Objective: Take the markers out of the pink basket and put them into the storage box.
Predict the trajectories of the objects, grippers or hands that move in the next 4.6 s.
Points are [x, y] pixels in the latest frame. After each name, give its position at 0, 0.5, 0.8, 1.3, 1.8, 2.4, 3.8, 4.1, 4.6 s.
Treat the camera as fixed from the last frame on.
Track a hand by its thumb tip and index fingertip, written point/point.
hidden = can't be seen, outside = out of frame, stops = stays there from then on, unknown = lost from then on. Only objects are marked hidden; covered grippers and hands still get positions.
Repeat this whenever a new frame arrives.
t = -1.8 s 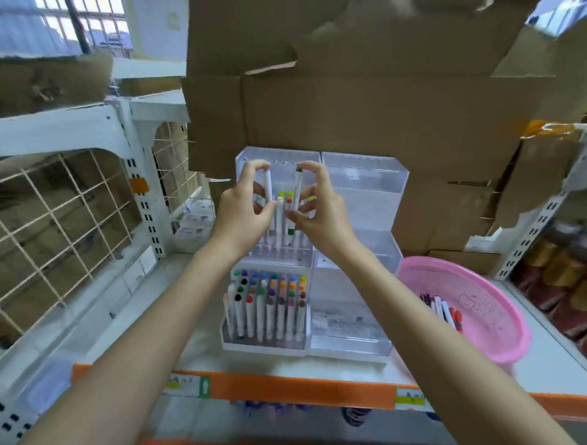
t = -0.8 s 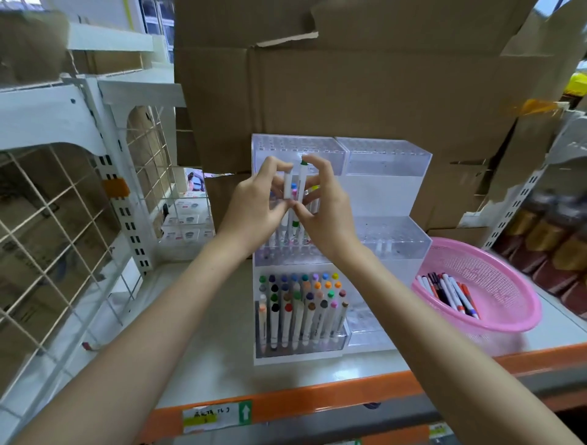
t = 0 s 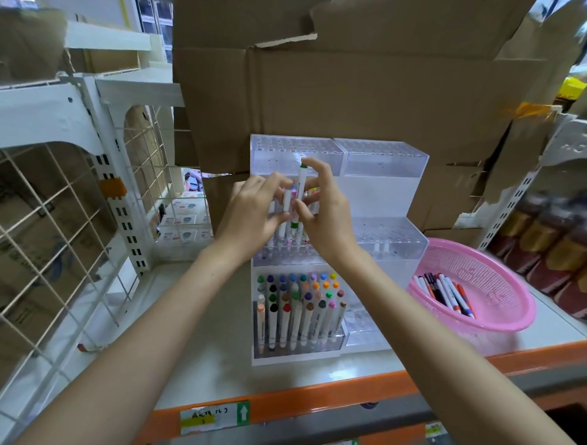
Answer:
white marker with green cap: [299, 196] [295, 205] [295, 208] [292, 225] stops
white marker with purple cap: hidden hidden hidden hidden hidden hidden [451, 284] [449, 297] [466, 271]
left hand: [291, 214]/[289, 185] [286, 223]/[278, 197] [279, 222]/[280, 195] [276, 221]/[282, 192] [280, 214]/[281, 193] [425, 256]/[414, 227] [453, 295]/[451, 294] [454, 304]/[437, 271] [461, 288]/[460, 249]
right hand: [298, 200]/[301, 161] [294, 202]/[298, 171] [293, 205]/[297, 176] [291, 214]/[297, 199] [292, 210]/[297, 191] [427, 240]/[439, 211] [456, 291]/[451, 279] [459, 289]/[453, 287] [469, 275]/[456, 247]

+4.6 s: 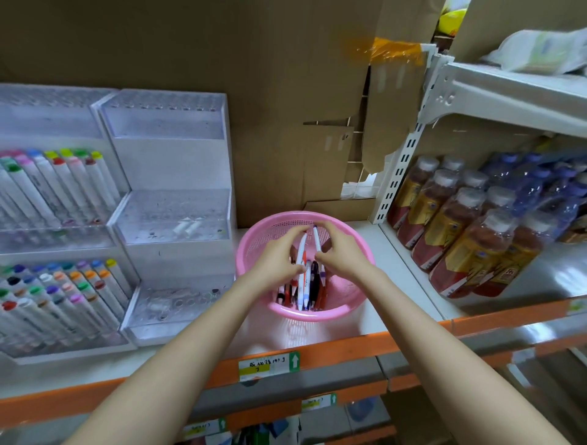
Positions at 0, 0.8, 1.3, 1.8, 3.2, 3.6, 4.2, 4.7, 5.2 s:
white marker with red cap: [300, 254] [136, 196] [2, 163] [14, 158] [51, 190] [56, 200] stops
white marker with purple cap: [318, 250] [171, 193] [51, 158] [47, 159] [64, 169] [63, 173] [60, 193] [62, 200] [65, 200]
left hand: [303, 269]/[310, 225] [142, 193]/[120, 136] [2, 148]/outside [11, 144]/outside [45, 177]/[36, 154] [47, 190]/[36, 168] [11, 189]/[24, 160] [17, 192]/[25, 161] [69, 206]/[61, 159]
right hand: [319, 254]/[313, 223] [166, 198]/[164, 150] [39, 161]/[32, 103] [40, 157]/[30, 110] [54, 170]/[49, 125] [50, 171]/[49, 129] [61, 191]/[39, 155] [56, 182]/[53, 167] [106, 201]/[113, 161]

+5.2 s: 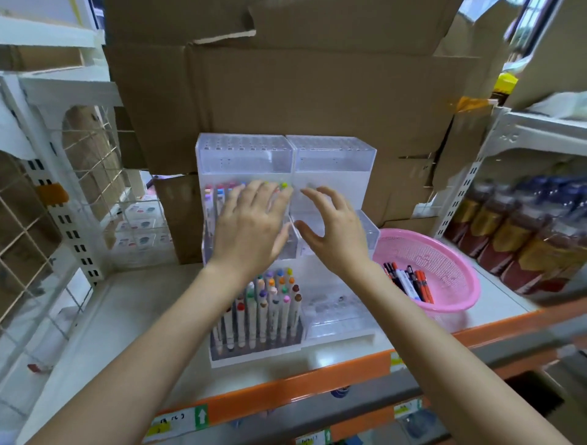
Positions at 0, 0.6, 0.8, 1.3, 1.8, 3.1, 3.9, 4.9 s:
white marker with pink cap: hidden hidden hidden hidden [392, 277] [395, 260] [354, 211] [273, 182]
white marker with blue cap: hidden hidden hidden [413, 287] [413, 287] [414, 259] [390, 210] [288, 184]
left hand: [286, 224]/[283, 188] [415, 258]/[412, 238] [410, 266]/[406, 258] [384, 283]/[386, 280] [391, 285]/[393, 279] [400, 262]/[398, 240] [357, 204]/[351, 176] [283, 176]/[275, 147]
right hand: [298, 220]/[304, 189] [422, 255]/[421, 230] [425, 265]/[418, 246] [411, 283]/[410, 276] [407, 286]/[409, 273] [406, 266]/[402, 255] [371, 211]/[372, 176] [285, 183]/[292, 147]

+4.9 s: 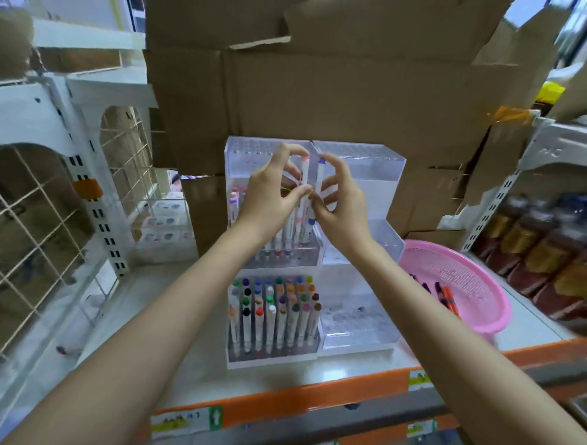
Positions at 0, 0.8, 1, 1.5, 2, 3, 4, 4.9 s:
white marker with pink cap: [302, 189] [301, 208] [299, 218] [301, 229] stops
white marker with blue cap: [316, 192] [315, 199] [314, 201] [315, 206] [312, 217] [310, 226] stops
left hand: [312, 184]/[306, 154] [309, 193]/[300, 180] [306, 201]/[301, 194] [308, 209]/[302, 206] [304, 209]/[300, 200] [300, 211]/[299, 201] [384, 228]/[384, 208] [409, 290]/[406, 289]
right hand: [312, 190]/[322, 155] [312, 199]/[320, 163] [310, 201]/[319, 164] [309, 204]/[319, 170] [309, 213]/[314, 183] [310, 222]/[317, 200] [391, 232]/[388, 206] [419, 290]/[422, 284]

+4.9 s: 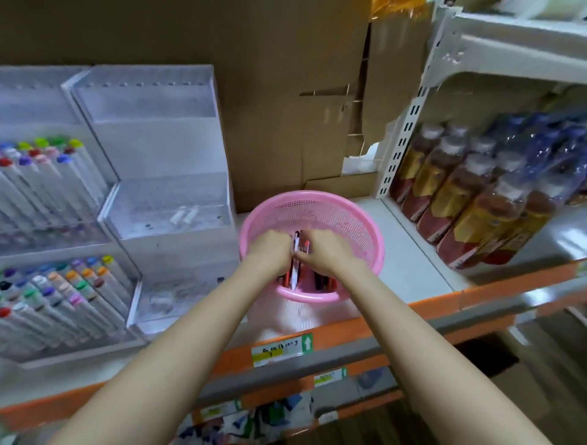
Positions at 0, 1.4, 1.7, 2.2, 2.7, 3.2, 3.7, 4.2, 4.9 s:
white marker with black cap: [296, 252] [296, 220] [286, 205] [147, 182] outside outside outside outside outside
white marker with white cap: hidden [316, 220] [304, 206] [182, 185] outside outside outside outside outside
left hand: [285, 252]/[287, 250] [300, 224]/[302, 192] [297, 203]/[294, 166] [148, 172]/[123, 122] outside outside outside outside outside
right hand: [295, 250]/[303, 242] [311, 222]/[311, 196] [296, 202]/[296, 170] [175, 180]/[166, 134] outside outside outside outside outside

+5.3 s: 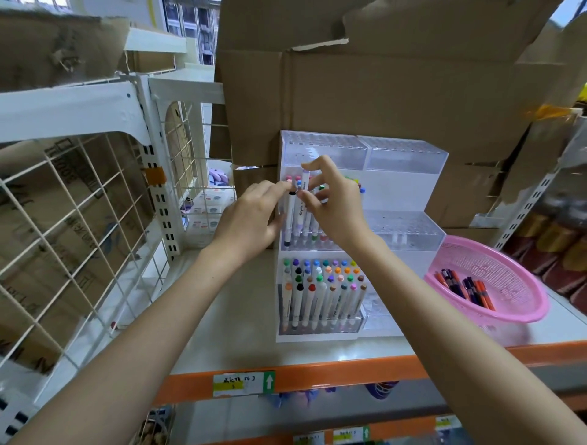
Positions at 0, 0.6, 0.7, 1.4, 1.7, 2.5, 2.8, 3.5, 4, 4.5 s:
white marker with white cap: [304, 199] [301, 210] [300, 211] [300, 217] [300, 218] [304, 216] [305, 216] hidden hidden hidden
left hand: [282, 213]/[290, 183] [273, 218]/[290, 186] [272, 218]/[290, 186] [279, 217]/[291, 187] [281, 218]/[291, 188] [327, 206]/[328, 182] [400, 223]/[396, 197] [488, 285]/[484, 261] [454, 290]/[441, 281] [452, 298]/[443, 277]
right hand: [301, 191]/[307, 168] [301, 197]/[304, 182] [300, 197]/[303, 182] [297, 207]/[304, 186] [298, 208]/[303, 189] [328, 195]/[334, 174] [400, 208]/[407, 187] [484, 276]/[482, 255] [477, 286]/[471, 276] [475, 295]/[466, 269]

